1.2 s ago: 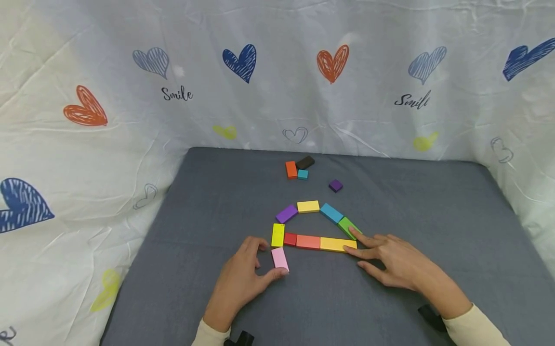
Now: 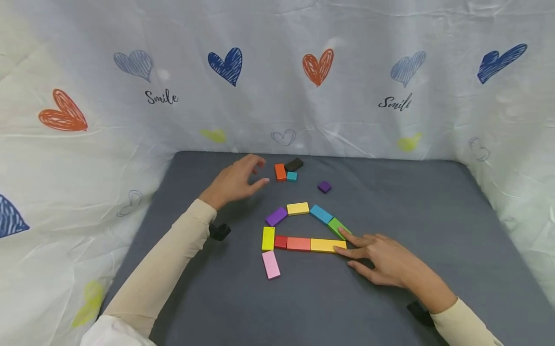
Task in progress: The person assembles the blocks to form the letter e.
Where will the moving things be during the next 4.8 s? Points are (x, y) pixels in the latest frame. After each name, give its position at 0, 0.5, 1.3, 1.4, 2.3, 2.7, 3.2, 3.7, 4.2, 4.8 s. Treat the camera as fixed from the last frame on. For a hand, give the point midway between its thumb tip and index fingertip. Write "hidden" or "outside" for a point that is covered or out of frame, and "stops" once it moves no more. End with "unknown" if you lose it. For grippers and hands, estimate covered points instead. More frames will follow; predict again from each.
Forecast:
coral orange rectangular block: (280, 172) (280, 172) (280, 172) (281, 172) (273, 171) (274, 175) (278, 197) (284, 226) (286, 256) (290, 278)
left hand: (264, 174) (267, 175) (281, 173) (281, 173) (272, 172) (275, 177) (280, 200) (285, 229) (289, 259) (293, 282)

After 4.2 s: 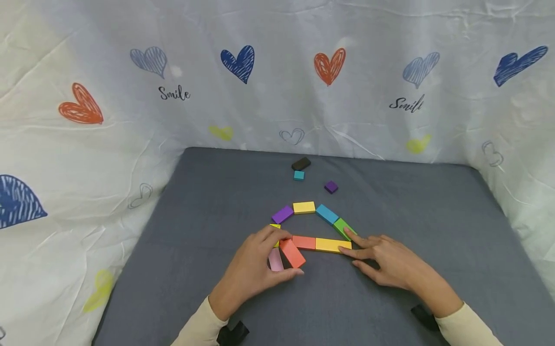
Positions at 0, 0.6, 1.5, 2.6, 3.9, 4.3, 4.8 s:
coral orange rectangular block: (292, 254) (296, 276) (294, 284) (291, 287) stops
left hand: (295, 257) (298, 280) (295, 292) (291, 292) (284, 265) (271, 186) (285, 158)

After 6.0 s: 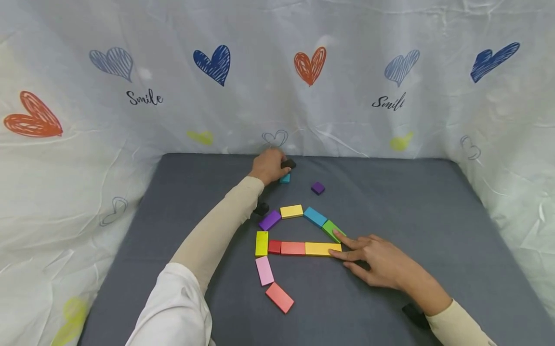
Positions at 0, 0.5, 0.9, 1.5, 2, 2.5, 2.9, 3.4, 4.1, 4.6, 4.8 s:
black rectangular block: (289, 164) (288, 160) (291, 167) (303, 208) (311, 254) (312, 286) (311, 301) (308, 308) stops
left hand: (285, 165) (287, 161) (290, 169) (304, 211) (312, 256) (313, 289) (311, 304) (309, 311) (307, 312) (301, 265) (291, 226)

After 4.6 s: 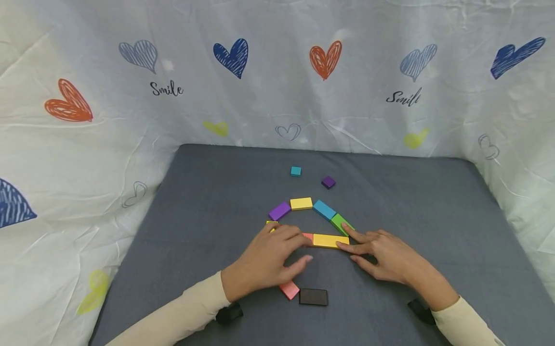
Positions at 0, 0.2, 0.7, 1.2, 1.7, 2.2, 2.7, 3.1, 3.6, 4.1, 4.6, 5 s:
small teal square block: (296, 171) (296, 171) (296, 171) (296, 171) (296, 171) (298, 171) (295, 169) (288, 170) (298, 191) (323, 237) (336, 277) (339, 293)
left hand: (309, 254) (301, 216) (301, 163) (297, 163) (298, 170) (297, 173) (294, 169) (287, 172) (295, 195) (321, 241) (336, 281) (339, 298)

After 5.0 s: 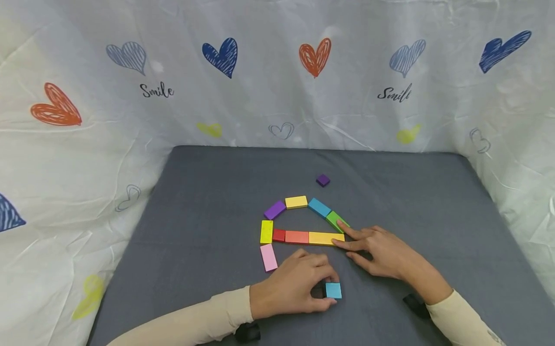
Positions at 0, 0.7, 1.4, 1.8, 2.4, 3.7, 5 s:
left hand: (333, 295) (331, 298) (331, 297) (331, 296) (326, 256) (324, 177) (332, 186)

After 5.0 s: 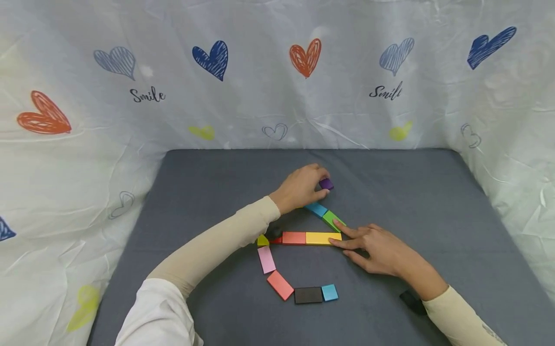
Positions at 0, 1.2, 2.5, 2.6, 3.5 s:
small purple square block: (327, 185) (343, 255) (344, 288) stops
left hand: (327, 185) (344, 258) (345, 288) (345, 288) (348, 291)

